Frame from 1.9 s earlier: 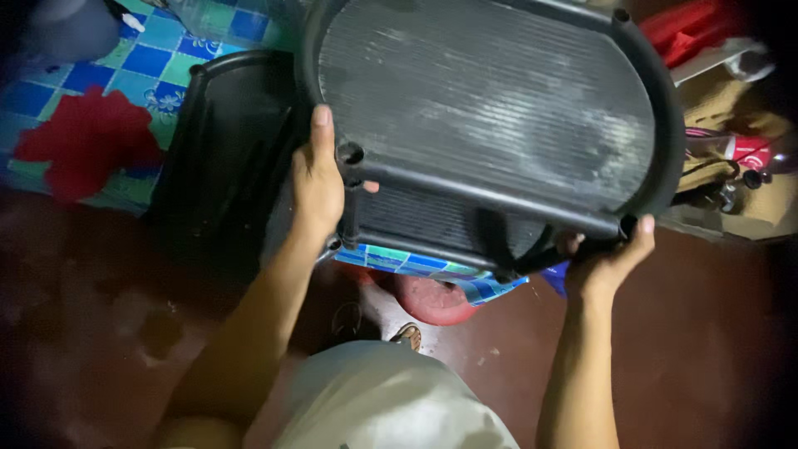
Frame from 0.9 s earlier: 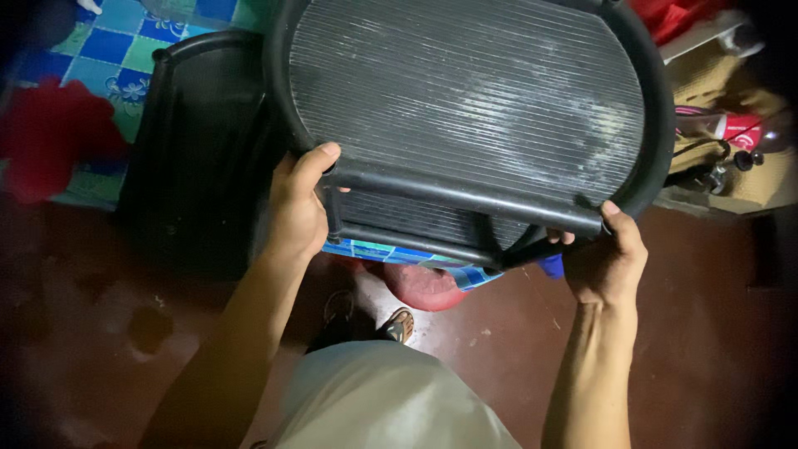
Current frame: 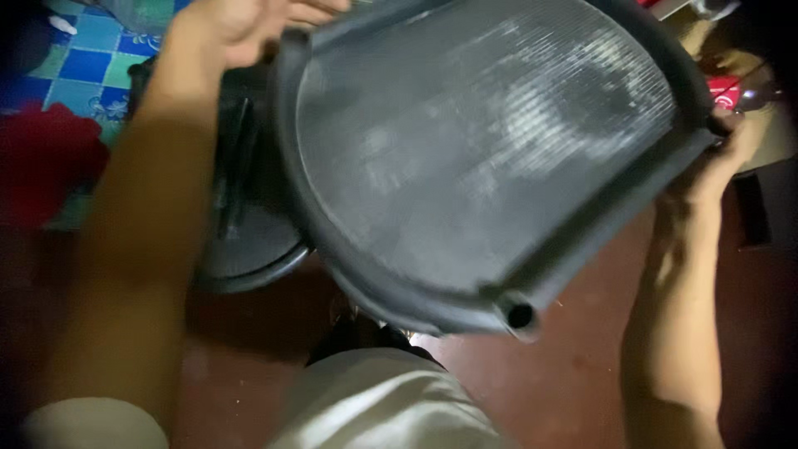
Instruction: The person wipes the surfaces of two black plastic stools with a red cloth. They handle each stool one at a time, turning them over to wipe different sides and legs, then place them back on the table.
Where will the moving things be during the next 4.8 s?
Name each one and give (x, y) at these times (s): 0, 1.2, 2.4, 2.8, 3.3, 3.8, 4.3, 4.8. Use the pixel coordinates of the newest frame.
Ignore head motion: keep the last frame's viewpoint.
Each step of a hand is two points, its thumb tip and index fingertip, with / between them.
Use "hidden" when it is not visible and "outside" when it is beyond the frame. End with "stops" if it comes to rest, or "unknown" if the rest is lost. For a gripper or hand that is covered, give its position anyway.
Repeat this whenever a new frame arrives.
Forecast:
black plastic tiered rack: (486, 150) (453, 127) (412, 128) (450, 124) (434, 126) (449, 128) (435, 124) (457, 110)
left hand: outside/(330, 6) (402, 126)/(366, 91) (417, 187)/(419, 173) (234, 166)/(287, 161) (264, 157)/(310, 180) (305, 151)/(329, 170) (311, 186)/(316, 178) (210, 223)/(165, 207)
right hand: (735, 117)/(703, 104) (774, 132)/(720, 117) (590, 196)/(541, 210) (614, 208)/(582, 202) (606, 205)/(574, 207) (635, 205)/(582, 215) (607, 212)/(577, 212) (619, 219)/(603, 211)

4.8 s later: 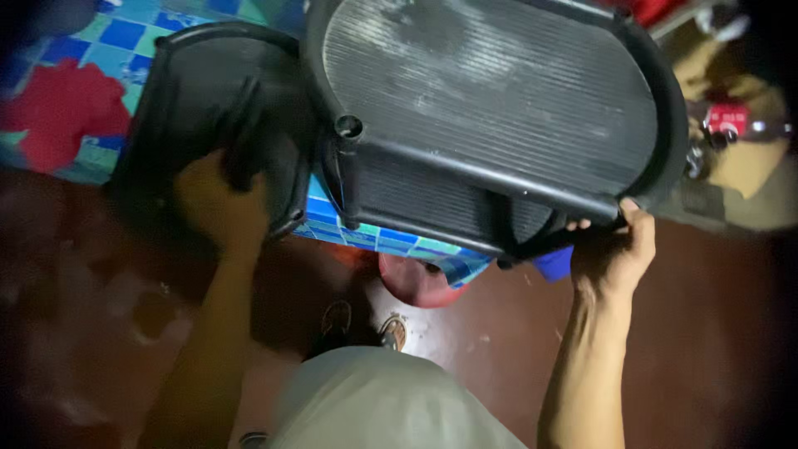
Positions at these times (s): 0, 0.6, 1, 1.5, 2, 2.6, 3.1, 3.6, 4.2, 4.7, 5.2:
black plastic tiered rack: (493, 106) (473, 96) (492, 118) (457, 90) (467, 94) (472, 76) stops
black plastic shelf tray: (214, 135) (216, 126) (226, 120) stops
red cloth: (65, 110) (65, 110) (65, 110) (65, 110) (65, 110) (65, 110) (65, 110) (65, 110) outside (84, 48) (243, 41)
black plastic tube: hidden hidden hidden hidden hidden hidden (199, 73) outside (192, 65) (271, 77) (333, 87)
left hand: (257, 176)/(222, 154) (187, 191)/(177, 205) (287, 199)/(274, 181) (345, 103)/(273, 51) (421, 112)/(414, 74) outside (206, 76)/(201, 67) outside outside/(70, 15) (270, 59)/(267, 68) (294, 76)/(277, 73)
right hand: (633, 207)/(618, 200) (620, 186)/(597, 166) (641, 217)/(634, 200) (585, 156)/(697, 107) (419, 148)/(452, 96) (533, 60)/(549, 69) (428, 47)/(456, 23) (166, 57)/(184, 42) (206, 87)/(208, 85) (235, 75)/(206, 77) (323, 31)/(298, 36)

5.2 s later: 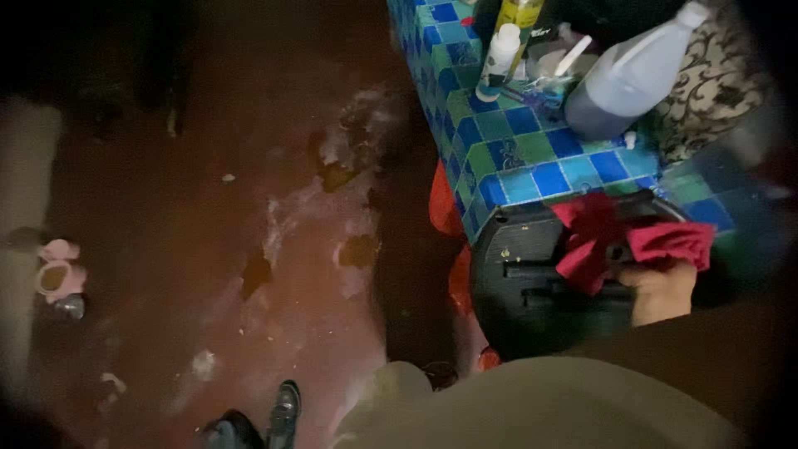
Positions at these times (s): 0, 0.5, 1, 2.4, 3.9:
red cloth: (623, 243) (556, 216) (543, 163) (567, 191) (517, 187)
black plastic tube: (620, 253) (588, 228) (552, 199) (640, 150) outside
left hand: (590, 213)/(576, 194) (651, 215)/(633, 209) (589, 137)/(582, 135) (612, 165)/(598, 154) (578, 108)/(571, 119)
right hand: (654, 193)/(624, 177) (617, 193)/(585, 177) (562, 175)/(543, 187) (672, 133)/(648, 124) outside

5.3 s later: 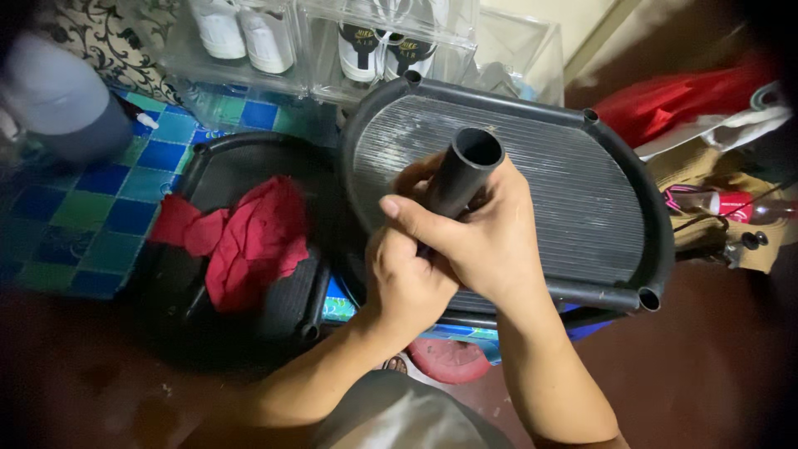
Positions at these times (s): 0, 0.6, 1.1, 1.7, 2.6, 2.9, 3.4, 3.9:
red cloth: (247, 239) (247, 239) (255, 202) (237, 49) (160, 132) (160, 132) (230, 154) (253, 117)
black plastic tube: (455, 187) (455, 169) (465, 147) stops
black plastic tube: hidden hidden hidden (280, 206) (316, 160) (296, 163) (337, 202) (277, 175)
left hand: (458, 233)/(446, 214) (453, 221)/(446, 181) (286, 228)/(284, 165) (239, 64)/(240, 45) (284, 51)/(306, 67) (293, 121)/(302, 128) (243, 140)/(231, 129) (272, 105)/(272, 94)
right hand: (388, 210)/(415, 187) (390, 198)/(412, 169) (292, 255)/(283, 248) (261, 214)/(309, 203) (330, 171)/(296, 195) (307, 179)/(297, 185) (333, 227)/(349, 214) (258, 175)/(268, 181)

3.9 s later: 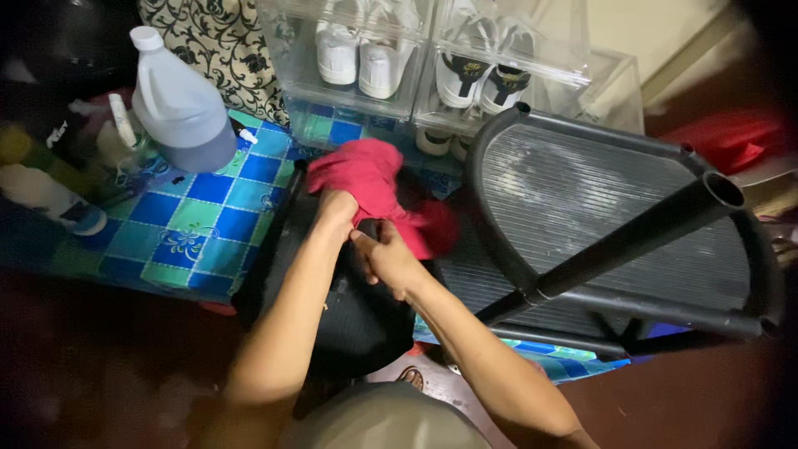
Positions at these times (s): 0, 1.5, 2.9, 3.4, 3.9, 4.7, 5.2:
black plastic tiered rack: (611, 224) (611, 224) (611, 224) (611, 224) (611, 224) (619, 243) (620, 245)
red cloth: (372, 187) (360, 189) (306, 158) (347, 202) (352, 189) stops
black plastic tube: (633, 239) (633, 239) (633, 239) (633, 239) (633, 239) (648, 298) (661, 293)
black plastic tube: (372, 231) (373, 253) (350, 191) (360, 243) (449, 236) (571, 69) (575, 79)
left hand: (373, 165)/(367, 153) (336, 174)/(326, 164) (337, 172)/(346, 162) (334, 174)/(320, 169) (421, 236)/(447, 184) (572, 92)/(569, 46) (573, 115)/(581, 95)
right hand: (355, 232)/(362, 236) (371, 270)/(375, 278) (353, 253)/(361, 244) (364, 285)/(389, 267) (447, 249)/(469, 231) (600, 301)/(607, 300) (602, 297)/(611, 294)

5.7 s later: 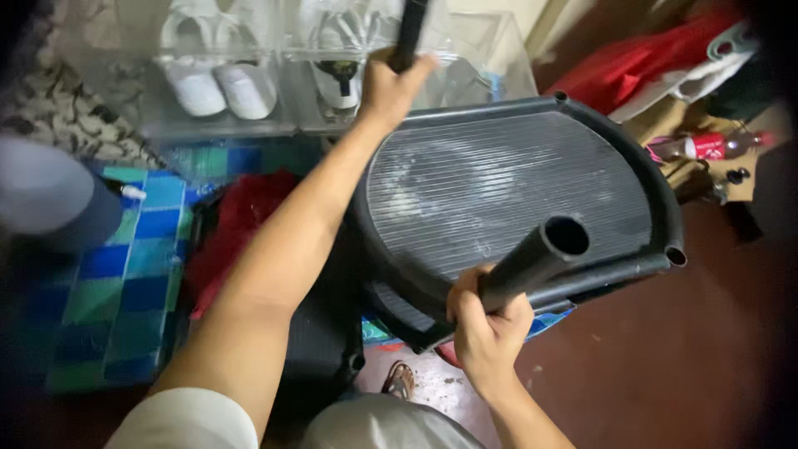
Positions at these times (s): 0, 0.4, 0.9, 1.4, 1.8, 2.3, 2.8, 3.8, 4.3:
black plastic tiered rack: (514, 200) (500, 188) (496, 188) (504, 198) (513, 194) (511, 201) (511, 200) (507, 203) (506, 204)
black plastic tube: (517, 272) (504, 272) (512, 283) (521, 305) (530, 284) (532, 283) (527, 293) (499, 309) (551, 220)
black plastic tube: (405, 44) (387, 31) (373, 25) (377, 46) (396, 32) (392, 43) (391, 31) (378, 32) (388, 64)
left hand: (430, 60)/(418, 77) (416, 49)/(402, 60) outside (409, 18)/(394, 29) (428, 34)/(407, 59) (416, 64)/(402, 68) (415, 19)/(400, 45) (408, 44)/(398, 58) (412, 86)/(393, 53)
right hand: (467, 289)/(470, 284) (455, 287)/(457, 287) (457, 293)/(460, 293) (463, 301)/(466, 298) (463, 282)/(469, 291) (472, 281)/(471, 287) (470, 293)/(467, 290) (453, 298)/(457, 314) (485, 231)/(485, 254)

